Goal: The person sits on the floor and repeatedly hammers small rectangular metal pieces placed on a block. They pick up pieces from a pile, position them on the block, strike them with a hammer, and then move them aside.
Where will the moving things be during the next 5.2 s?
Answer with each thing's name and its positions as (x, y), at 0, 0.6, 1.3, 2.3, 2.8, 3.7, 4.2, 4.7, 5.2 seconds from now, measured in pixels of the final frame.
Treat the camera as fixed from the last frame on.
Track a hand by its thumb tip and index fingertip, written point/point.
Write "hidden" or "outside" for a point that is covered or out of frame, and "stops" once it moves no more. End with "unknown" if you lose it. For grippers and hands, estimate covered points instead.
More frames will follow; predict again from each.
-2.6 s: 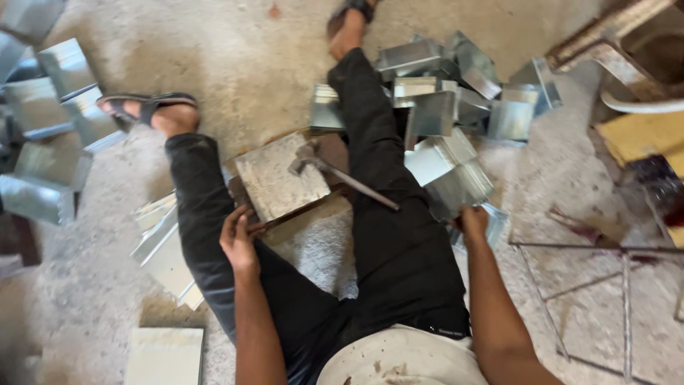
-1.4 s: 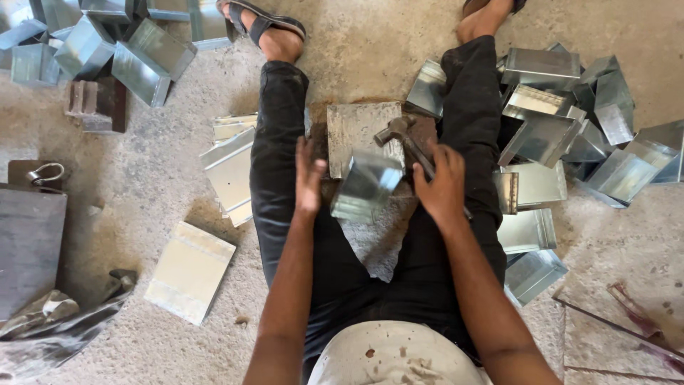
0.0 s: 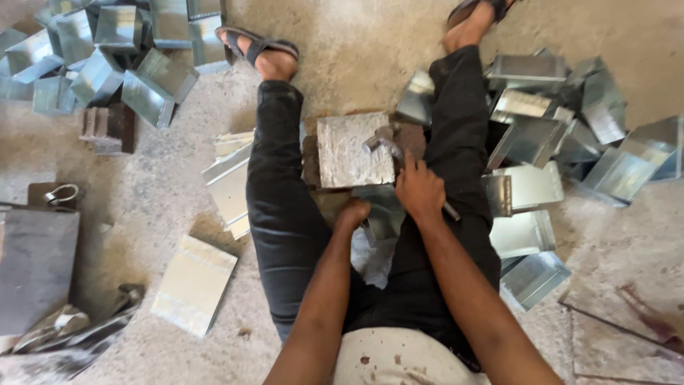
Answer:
ball-peen hammer: (406, 165) (408, 161) (409, 161) (403, 170) (417, 158) (422, 148) (429, 163) (435, 129) (385, 139)
folded sheet-metal piece: (379, 212) (350, 227) (335, 172) (339, 165) (339, 157) (342, 158) (341, 156) (373, 140) (375, 138)
left hand: (365, 208)/(360, 208) (338, 200)/(339, 182) (346, 144)/(364, 130) (351, 145)/(368, 126) (350, 145)/(349, 141) (354, 142)/(352, 144) (346, 145)/(347, 140) (351, 159)/(342, 143) (354, 159)/(344, 143)
right hand: (401, 173)/(409, 152) (407, 173)/(413, 152) (407, 167)/(405, 149) (392, 186)/(401, 155) (405, 183)/(418, 152) (412, 175)/(421, 145) (412, 189)/(426, 156) (394, 195)/(402, 160) (364, 183)/(358, 152)

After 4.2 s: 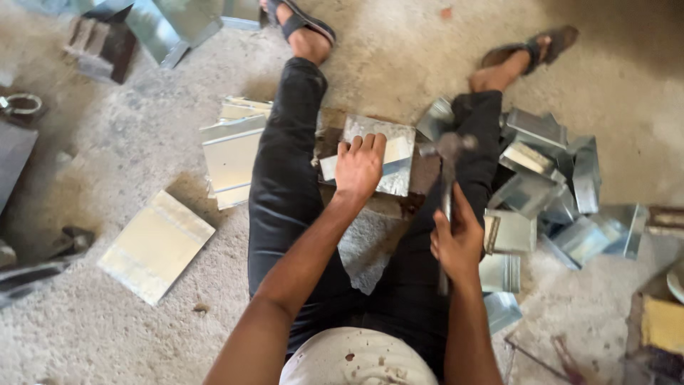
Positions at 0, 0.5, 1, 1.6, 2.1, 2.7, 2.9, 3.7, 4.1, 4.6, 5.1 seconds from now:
ball-peen hammer: (447, 190) (480, 171) (413, 162) (431, 176) (599, 194) (501, 170) (446, 174) (456, 190) (421, 171) (429, 190) (431, 191)
folded sheet-metal piece: (366, 159) (397, 152) (399, 152) (400, 150) (390, 159) (383, 161) (382, 160) (367, 175) (367, 175) (374, 175) (366, 154)
left hand: (374, 151)/(377, 146) (368, 165)/(366, 147) (370, 165)/(367, 147) (369, 165)/(366, 141) (362, 162)/(361, 138) (356, 163)/(363, 151) (357, 165)/(361, 148) (349, 171)/(346, 133) (350, 174)/(346, 137) (356, 165)/(348, 137) (349, 148)/(343, 110)
right hand: (436, 212)/(454, 185) (460, 222)/(496, 195) (408, 198)/(418, 167) (424, 204)/(440, 175) (543, 245)/(599, 213) (475, 219)/(506, 187) (444, 210)/(460, 181) (447, 224)/(466, 195) (420, 197)/(431, 168) (421, 206)/(434, 184) (422, 203)/(434, 184)

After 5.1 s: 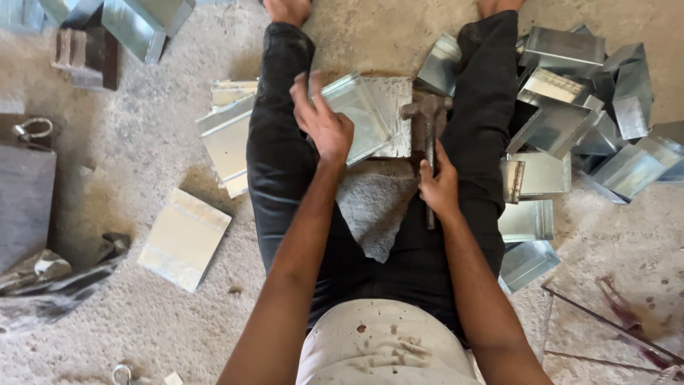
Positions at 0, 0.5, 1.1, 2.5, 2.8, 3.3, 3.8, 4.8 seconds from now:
ball-peen hammer: (430, 147) (432, 149) (432, 152) (446, 139) (455, 139) (423, 147) (380, 147) (438, 130)
folded sheet-metal piece: (351, 120) (360, 138) (358, 133) (353, 128) (353, 129) (398, 116) (397, 115) (350, 148)
left hand: (332, 117)/(316, 77) (375, 117)/(389, 102) (372, 108)/(390, 99) (374, 115)/(373, 116) (372, 114)/(373, 111) (371, 138)/(365, 115) (373, 136)/(366, 117) (369, 123)/(370, 120)
right hand: (422, 162)/(433, 139) (429, 170)/(443, 147) (430, 172)/(443, 149) (438, 167)/(452, 138) (445, 174)/(466, 140) (407, 195)/(432, 160) (389, 186)/(393, 150) (429, 169)/(447, 133)

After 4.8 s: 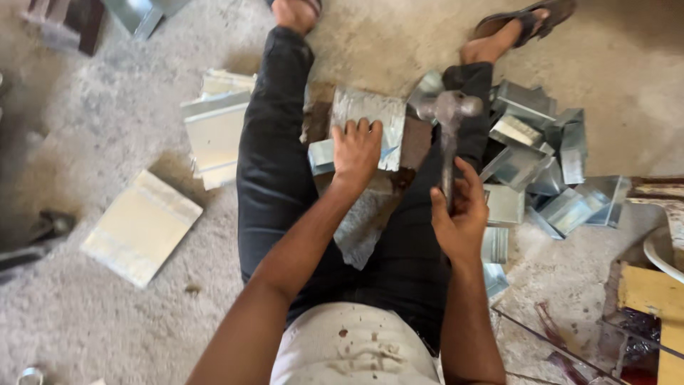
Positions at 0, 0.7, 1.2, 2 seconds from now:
ball-peen hammer: (448, 155) (405, 183) (413, 190) (424, 194)
folded sheet-metal piece: (347, 155) (349, 119) (358, 138) (356, 139)
left hand: (371, 136)/(372, 134) (374, 129)/(372, 110) (386, 155)/(376, 149) (394, 118)/(376, 132)
right hand: (432, 189)/(456, 160) (395, 195)/(412, 175) (406, 200)/(427, 180) (409, 216)/(427, 190)

